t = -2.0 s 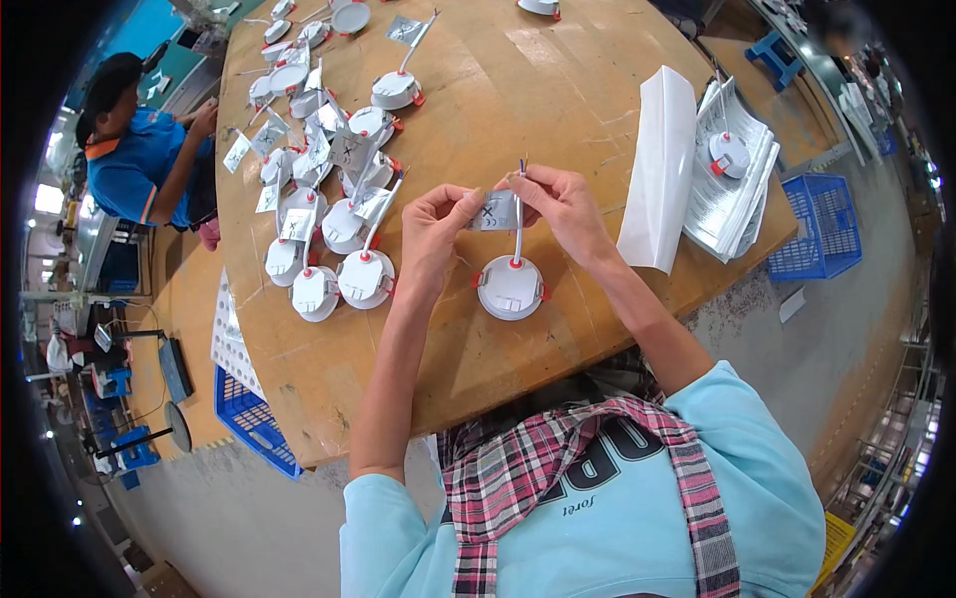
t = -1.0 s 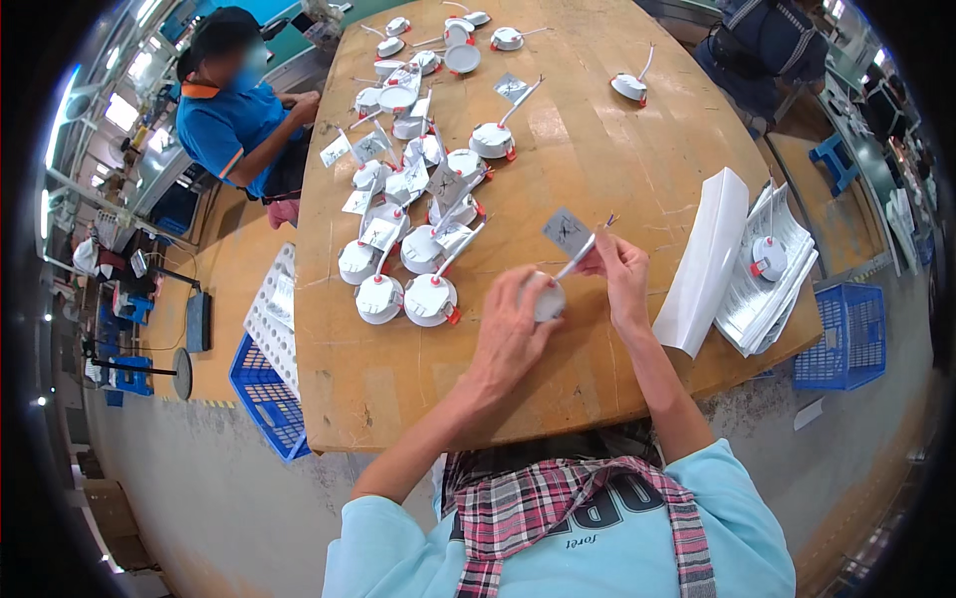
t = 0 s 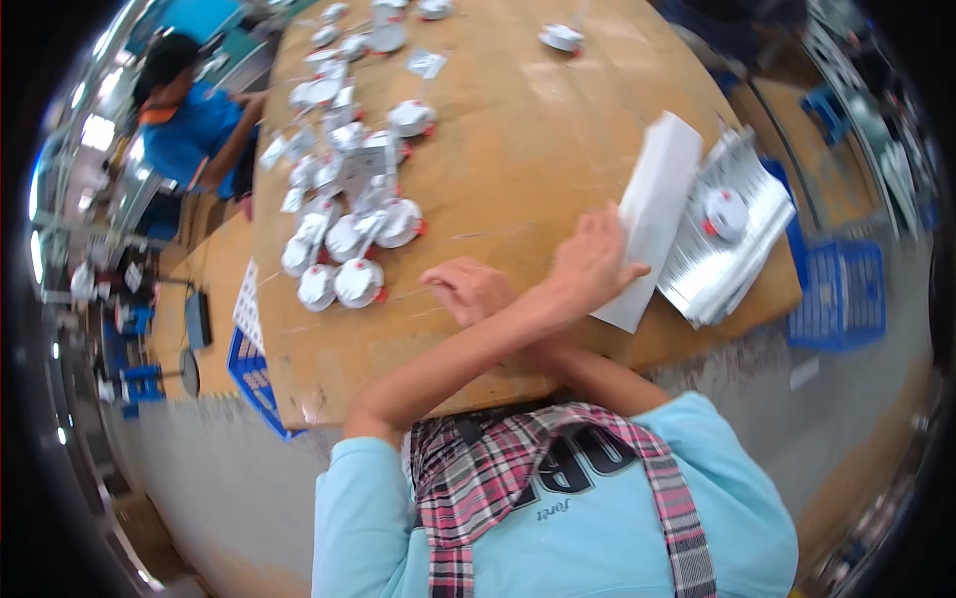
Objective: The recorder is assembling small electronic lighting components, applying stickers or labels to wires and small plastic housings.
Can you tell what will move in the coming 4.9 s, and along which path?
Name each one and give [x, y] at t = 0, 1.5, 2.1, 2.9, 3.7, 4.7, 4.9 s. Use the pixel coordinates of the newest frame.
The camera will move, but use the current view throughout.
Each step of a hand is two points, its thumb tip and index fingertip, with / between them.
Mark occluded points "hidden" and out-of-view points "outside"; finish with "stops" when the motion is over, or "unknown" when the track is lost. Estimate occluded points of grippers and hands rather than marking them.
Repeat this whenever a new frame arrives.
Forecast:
empty white backing sheet: [651, 217] [369, 271] hidden hidden hidden hidden hidden
white downlight with red clips: [373, 16] [373, 16] [373, 16] [384, 21] [523, 66] [519, 93] [519, 93]
white downlight with red clips: [433, 7] [433, 7] [433, 7] [433, 7] [556, 39] [582, 70] [582, 70]
left hand: [639, 268]/[615, 211] [381, 244]/[378, 230] [217, 236]/[221, 225] outside [517, 8]/[514, 2] outside outside
right hand: [438, 290]/[431, 280] [348, 406]/[327, 394] [325, 396]/[312, 382] [482, 274]/[473, 264] [477, 288]/[470, 271] [463, 290]/[454, 276] [466, 291]/[457, 277]

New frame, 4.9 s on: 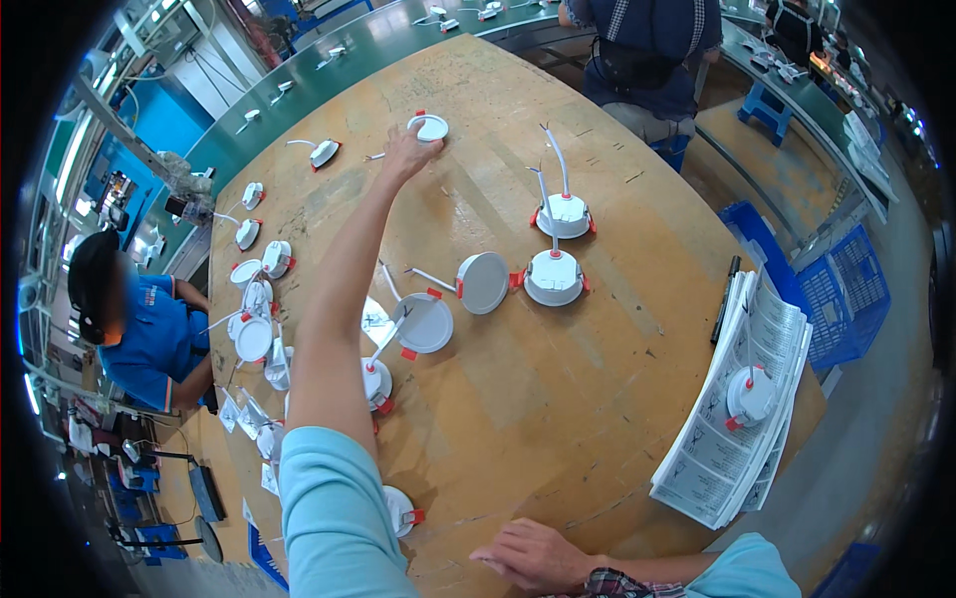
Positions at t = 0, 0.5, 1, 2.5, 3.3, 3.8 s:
white downlight with red clips: [423, 321] [423, 321] [416, 326] [586, 411] stops
white downlight with red clips: [482, 283] [482, 283] [468, 276] [561, 349] stops
white downlight with red clips: [429, 129] [506, 189] [500, 242] stops
white downlight with red clips: [252, 339] hidden hidden [254, 335] [322, 222] [320, 225]
white downlight with red clips: hidden hidden hidden [277, 296] [360, 226] [398, 206]
white downlight with red clips: hidden hidden hidden [251, 305] [319, 198] [328, 189]
left hand: [439, 148]/[421, 124] [510, 199]/[502, 163] [445, 285]/[422, 285] [245, 320]/[236, 320] [300, 223]/[312, 187] [420, 229]/[420, 194]

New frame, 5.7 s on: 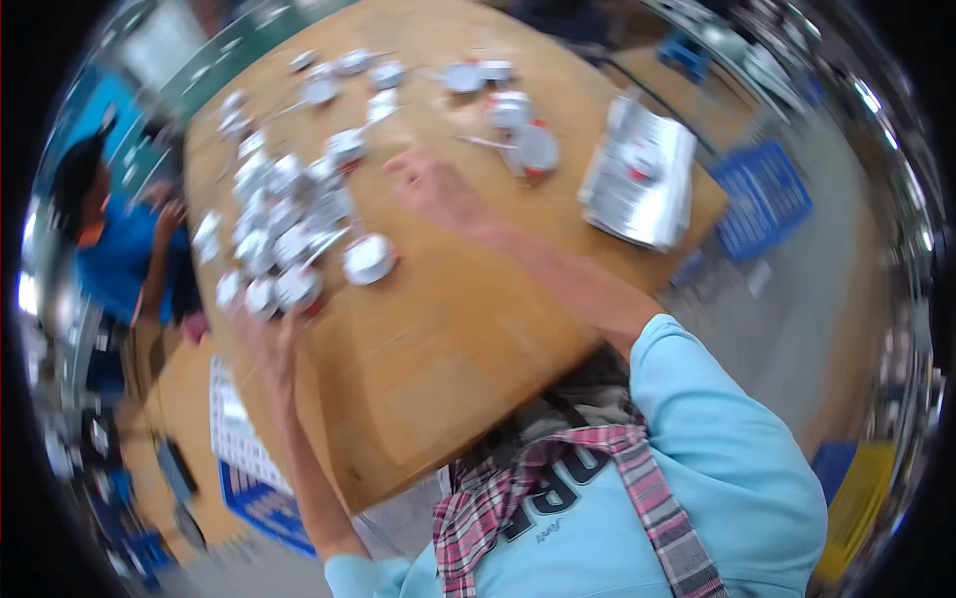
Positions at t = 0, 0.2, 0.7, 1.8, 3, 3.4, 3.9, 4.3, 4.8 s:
sheet of silver labels: [636, 179] [636, 179] [636, 179] [463, 267] [471, 321] [475, 317] [482, 327] [484, 331] [479, 342]
white downlight with red clips: [642, 158] [642, 158] [646, 160] [675, 171] stops
left hand: [310, 291]/[267, 264] [310, 280]/[284, 258] [590, 193]/[571, 176] [348, 254]/[347, 243] [386, 372]/[383, 364] [387, 364]/[380, 365] [394, 386]/[363, 366] [393, 394]/[370, 371] [396, 394]/[368, 372]
right hand: [420, 165]/[416, 147] [563, 177]/[555, 165] [637, 172]/[658, 141] [535, 212]/[523, 174] [541, 283]/[543, 274] [535, 274]/[547, 246] [548, 283]/[564, 246] [555, 286]/[572, 252] [559, 284]/[574, 254]

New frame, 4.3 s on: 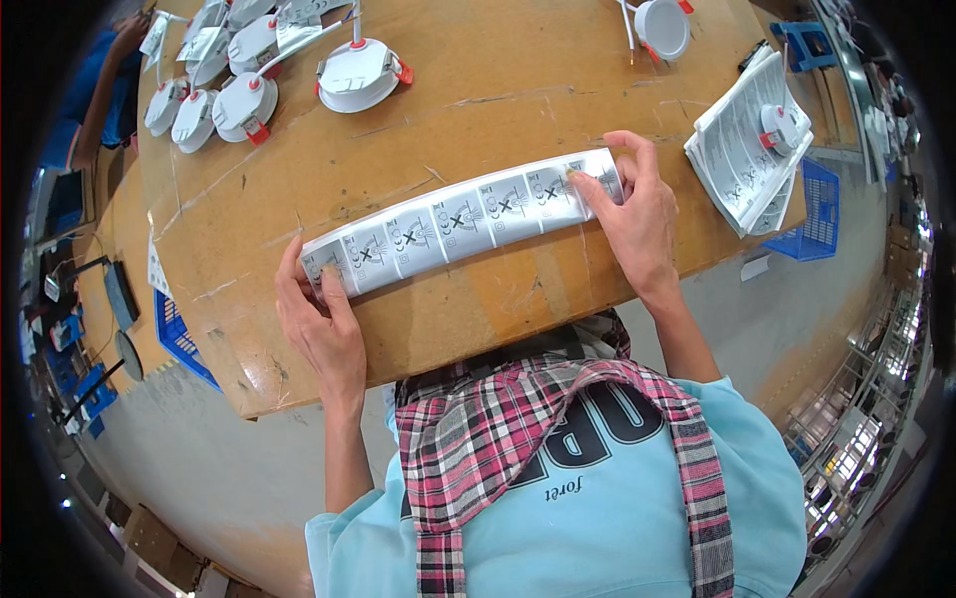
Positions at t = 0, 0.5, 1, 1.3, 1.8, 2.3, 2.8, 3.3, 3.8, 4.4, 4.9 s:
sheet of silver labels: [460, 220] [462, 229] [459, 225] [457, 216] [473, 200] [468, 189] [465, 192] [474, 186] [462, 184] [467, 182] [454, 172]
left hand: [324, 272]/[298, 240] [328, 272]/[296, 240] [320, 269]/[302, 230] [353, 282]/[384, 237] [395, 291]/[407, 231] [415, 306]/[419, 237] [446, 313]/[426, 244] [453, 309]/[424, 242] [430, 299]/[420, 240] [417, 271]/[411, 239] [429, 227]/[418, 203]
right hand: [574, 179]/[610, 144] [580, 179]/[612, 149] [580, 175]/[607, 149] [577, 171]/[605, 147] [581, 169]/[610, 144] [577, 160]/[607, 135] [582, 158]/[612, 132] [517, 241]/[475, 217] [600, 226]/[556, 202] [551, 279]/[529, 265] [499, 217]/[498, 208]

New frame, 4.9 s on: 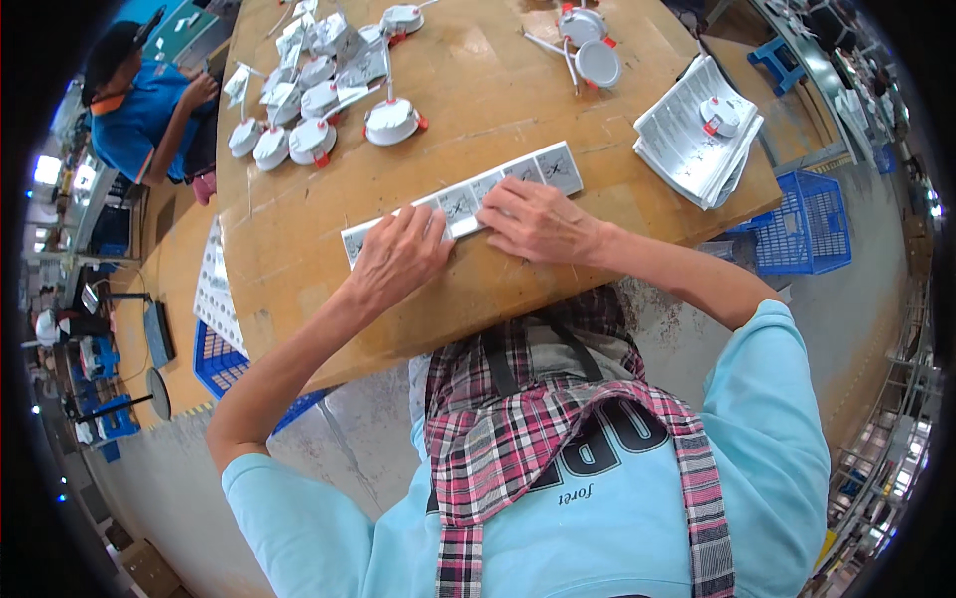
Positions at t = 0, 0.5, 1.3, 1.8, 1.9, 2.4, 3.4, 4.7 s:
sheet of silver labels: [465, 203] [483, 223] [478, 228] [495, 282] [493, 291] [515, 273] [489, 184] [540, 223]
single silver label: hidden hidden hidden hidden hidden hidden [481, 86] [510, 112]
left hand: [444, 242]/[435, 219] [445, 215]/[425, 215] [433, 207]/[422, 202] [369, 294]/[360, 302] [353, 300]/[348, 306] [338, 214]/[351, 190] [459, 277]/[460, 256] [525, 136]/[527, 133]
right hand: [499, 228]/[497, 219] [482, 196]/[482, 188] [517, 173]/[523, 165] [609, 212]/[617, 206] [623, 215]/[632, 210] [586, 123]/[551, 163] [499, 132]/[499, 93] [583, 77]/[603, 62]

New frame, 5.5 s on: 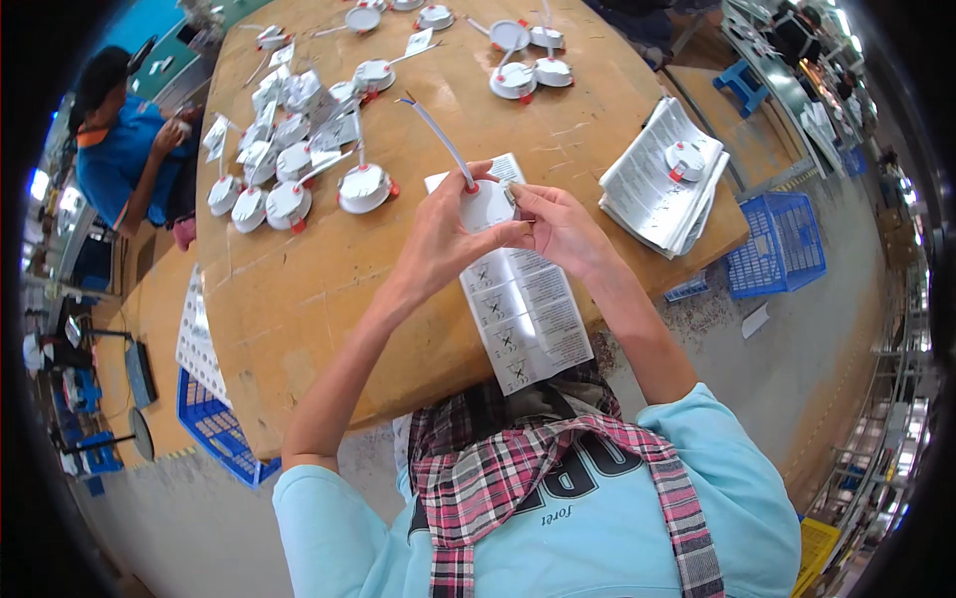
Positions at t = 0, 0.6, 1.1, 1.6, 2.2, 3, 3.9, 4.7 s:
sheet of silver labels: [515, 284] [515, 284] [509, 278] [509, 273] [523, 279] [531, 293] [509, 292] [486, 261]
white downlight with red clips: [487, 209] [359, 262] stops
single silver label: [481, 167] [481, 167] [481, 167] [481, 167] [480, 184] [492, 180] [641, 152] [461, 216]
left hand: [517, 229]/[479, 167] [357, 265]/[325, 220] [454, 222]/[431, 185] [431, 188]/[434, 192] [451, 195]/[456, 203] [449, 202]/[450, 210] [432, 211]/[421, 216] [472, 207]/[440, 177]
right hand: [521, 185]/[495, 194] [473, 224]/[471, 215] [474, 238]/[474, 228] [476, 228]/[473, 218] [467, 196]/[467, 197] [467, 200]/[471, 205] [661, 152]/[647, 149] [495, 213]/[505, 185]

